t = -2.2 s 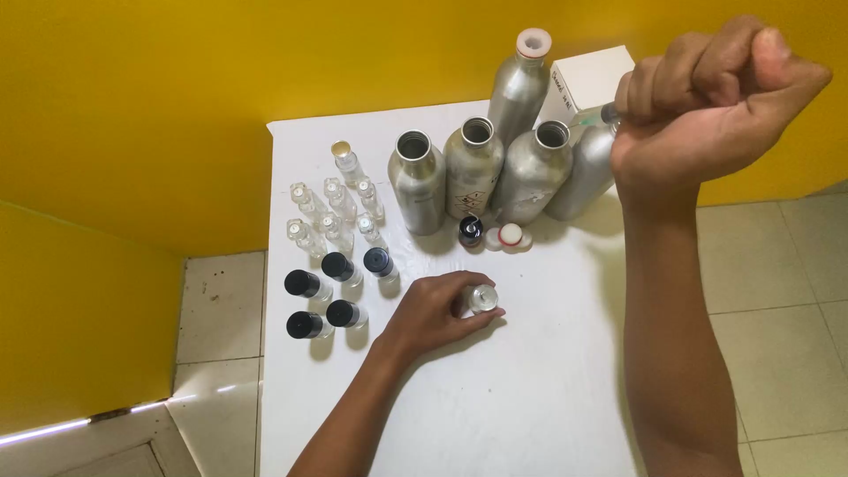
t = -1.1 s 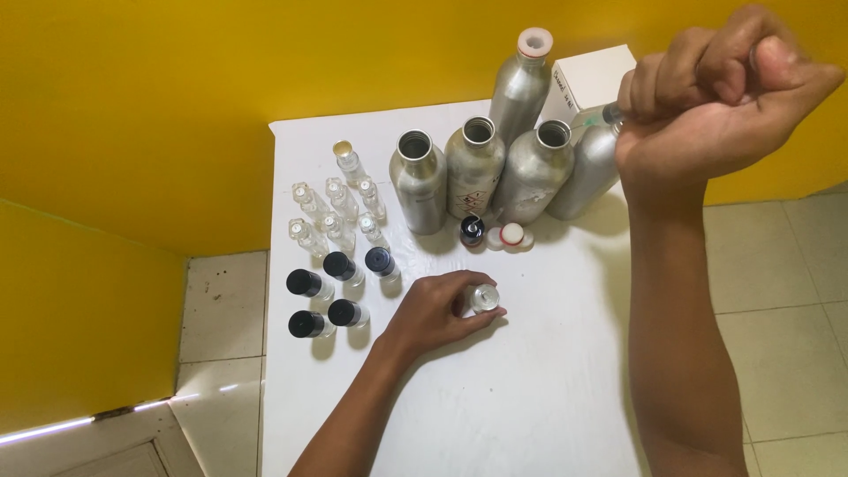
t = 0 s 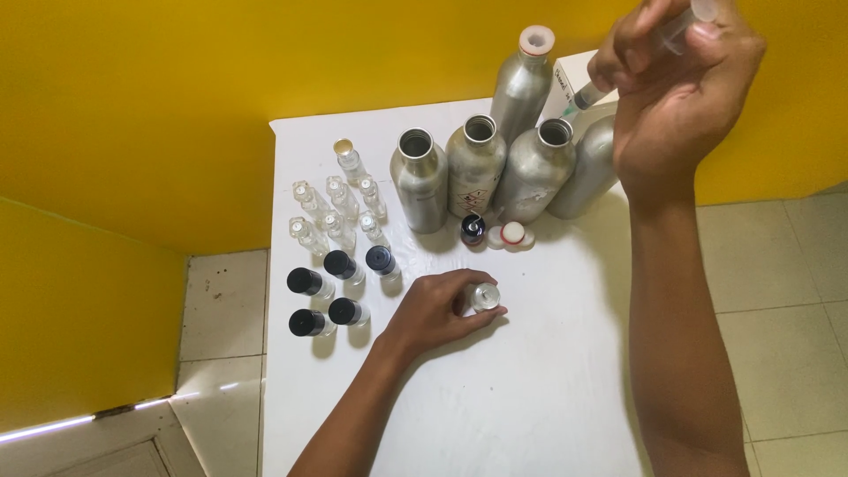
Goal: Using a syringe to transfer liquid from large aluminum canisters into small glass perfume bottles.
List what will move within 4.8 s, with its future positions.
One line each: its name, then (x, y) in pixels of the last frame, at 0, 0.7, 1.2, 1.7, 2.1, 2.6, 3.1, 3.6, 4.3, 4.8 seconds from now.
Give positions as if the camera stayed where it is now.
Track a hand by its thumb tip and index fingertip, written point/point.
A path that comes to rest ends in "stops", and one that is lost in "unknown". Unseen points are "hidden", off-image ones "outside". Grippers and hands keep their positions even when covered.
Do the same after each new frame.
clear syringe with green needle hub: (625, 66) (658, 69) (665, 75) (685, 82) (683, 87) (604, 236) (549, 286) (536, 272) stops
small clear glass perfume bottle: (481, 299) (481, 300) (480, 300) (481, 299) (480, 298) (476, 287) (463, 277) stops
black spray cap with dip tube: (473, 229) (473, 229) (473, 229) (473, 229) (473, 229) (473, 229) (473, 229) (473, 229) (487, 249) (499, 245)
left hand: (497, 314)/(490, 283) (497, 314)/(490, 285) (497, 315)/(489, 285) (496, 314)/(490, 286) (497, 311)/(490, 283) (489, 301)/(484, 274) (483, 282)/(472, 264) stops
right hand: (710, 30)/(636, 41) (760, 36)/(697, 37) (808, 66)/(687, 67) (824, 54)/(726, 84) (800, 51)/(714, 86) (627, 237)/(570, 251) (493, 307)/(494, 294) (497, 265)/(497, 249) (488, 262)/(487, 243) (511, 245)/(505, 241)

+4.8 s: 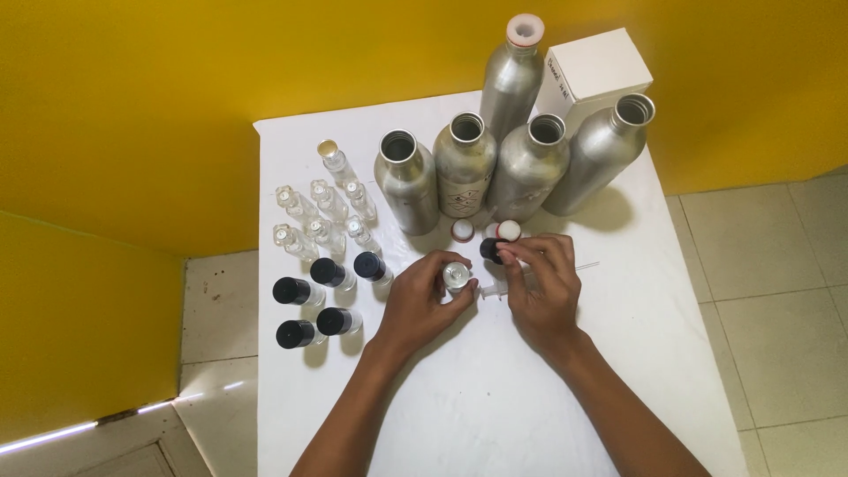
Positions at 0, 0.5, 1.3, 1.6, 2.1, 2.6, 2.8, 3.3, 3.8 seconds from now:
black spray cap with dip tube: (492, 250) (502, 253) (521, 258) (524, 254) (517, 273) (518, 288) (519, 282) (476, 276) (466, 266)
right hand: (504, 250)/(498, 245) (530, 265)/(503, 263) (519, 266)/(497, 232) (504, 264)/(539, 224) (499, 291)/(514, 283) (505, 294)/(519, 269) (507, 289)/(521, 263) (462, 288)/(483, 257) (465, 284)/(461, 262)

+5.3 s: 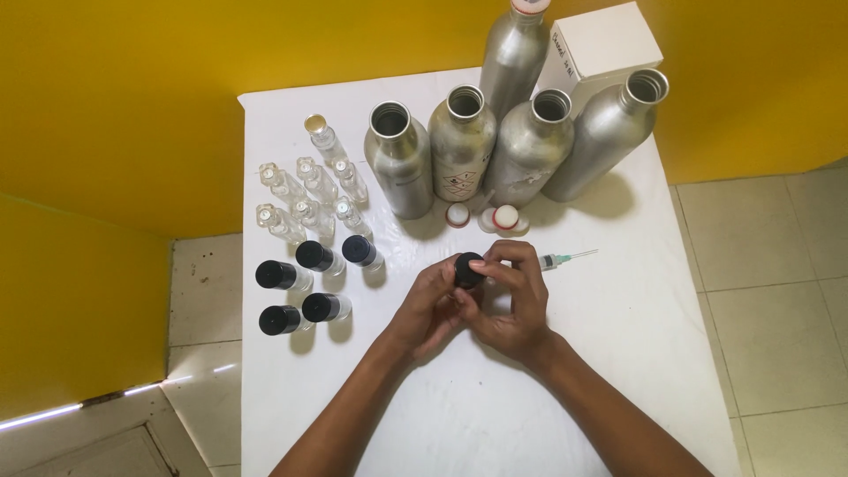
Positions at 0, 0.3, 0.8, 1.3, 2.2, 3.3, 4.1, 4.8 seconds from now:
black spray cap with dip tube: (469, 269) (454, 275) (466, 270) (467, 270) (473, 248) (476, 258) (486, 268) (486, 259)
left hand: (451, 256)/(477, 274) (439, 244)/(461, 271) (444, 250)/(473, 272) (445, 250)/(475, 267) (447, 258)/(482, 249) (445, 248)/(484, 266) (439, 248)/(484, 268) (443, 245)/(477, 263)
right hand: (459, 288)/(472, 263) (460, 296)/(457, 267) (458, 296)/(467, 271) (457, 289)/(461, 273) (451, 289)/(480, 236) (482, 281)/(484, 243) (474, 285)/(491, 258) (494, 272)/(496, 247)

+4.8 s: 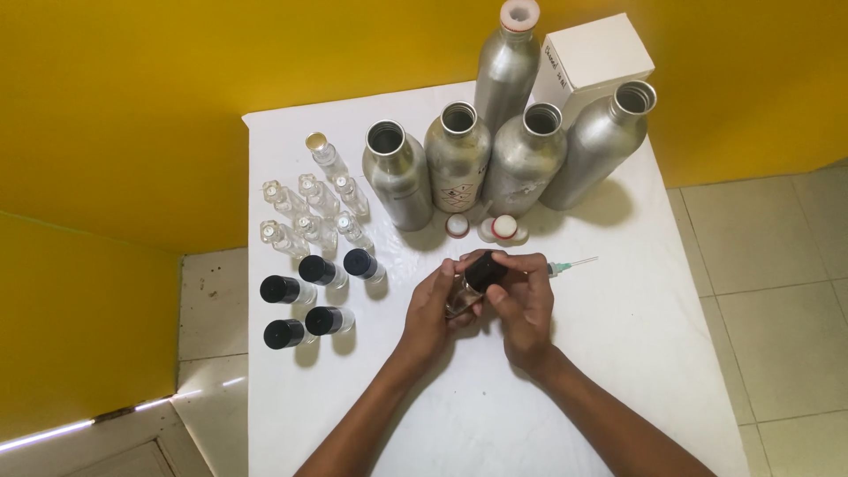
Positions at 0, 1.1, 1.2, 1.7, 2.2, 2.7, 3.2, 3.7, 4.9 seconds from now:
small clear glass perfume bottle: (461, 295) (442, 293) (440, 290) (441, 290) (447, 293) (456, 303) (465, 310) (468, 298) (483, 306)
black spray cap with dip tube: (485, 272) (462, 292) (466, 287) (472, 282) (488, 279) (496, 283) (501, 304) (504, 301) hidden
left hand: (444, 257)/(478, 274) (443, 264)/(441, 285) (427, 258)/(439, 281) (419, 274)/(433, 278) (478, 295)/(450, 279) (493, 310)/(460, 283) (498, 321)/(472, 289) (487, 315)/(477, 278) (501, 320)/(487, 282)
right hand: (493, 285)/(494, 260) (446, 308)/(465, 300) (447, 307)/(476, 296) (456, 301)/(473, 260) (476, 286)/(478, 267) (487, 278)/(483, 273) (490, 274)/(507, 291) (498, 276)/(502, 280) (551, 243)/(474, 242)

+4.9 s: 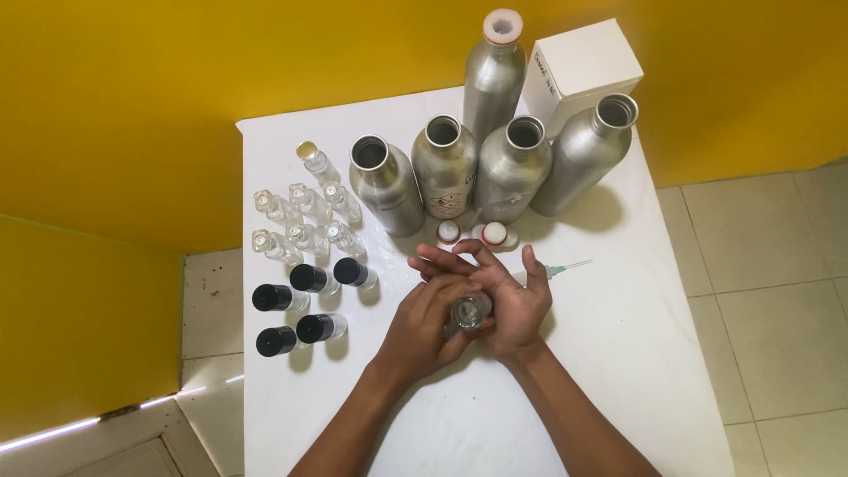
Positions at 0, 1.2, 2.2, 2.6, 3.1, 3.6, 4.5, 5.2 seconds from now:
small clear glass perfume bottle: (470, 311) (458, 314) (465, 330) (462, 321) (465, 315) (450, 313) (465, 315) (453, 329)

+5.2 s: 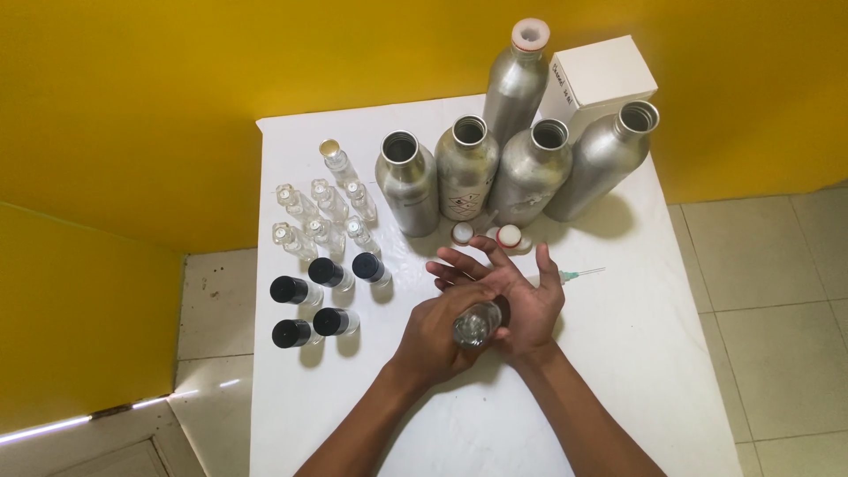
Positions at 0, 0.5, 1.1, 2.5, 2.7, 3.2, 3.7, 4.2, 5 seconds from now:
small clear glass perfume bottle: (476, 325) (474, 328) (461, 336) (484, 300) (495, 305) (513, 291) (467, 308) (476, 301) (462, 317)
black spray cap with dip tube: (501, 310) (499, 312) (490, 316) (511, 310) (508, 306) (503, 297) (497, 288) (502, 289) (495, 299)
left hand: (505, 327)/(489, 295) (502, 330)/(487, 297) (499, 337)/(481, 299) (506, 328)/(491, 303) (519, 332)/(502, 301) (532, 309)/(517, 280) (506, 307)/(487, 274) (504, 304)/(491, 276) (508, 317)/(485, 282)
right hand: (554, 246)/(479, 238) (553, 243)/(477, 236) (555, 246)/(477, 239) (528, 259)/(473, 250) (535, 255)/(478, 250) (546, 252)/(484, 246) (575, 234)/(495, 227) (567, 251)/(485, 237) (571, 254)/(493, 234)

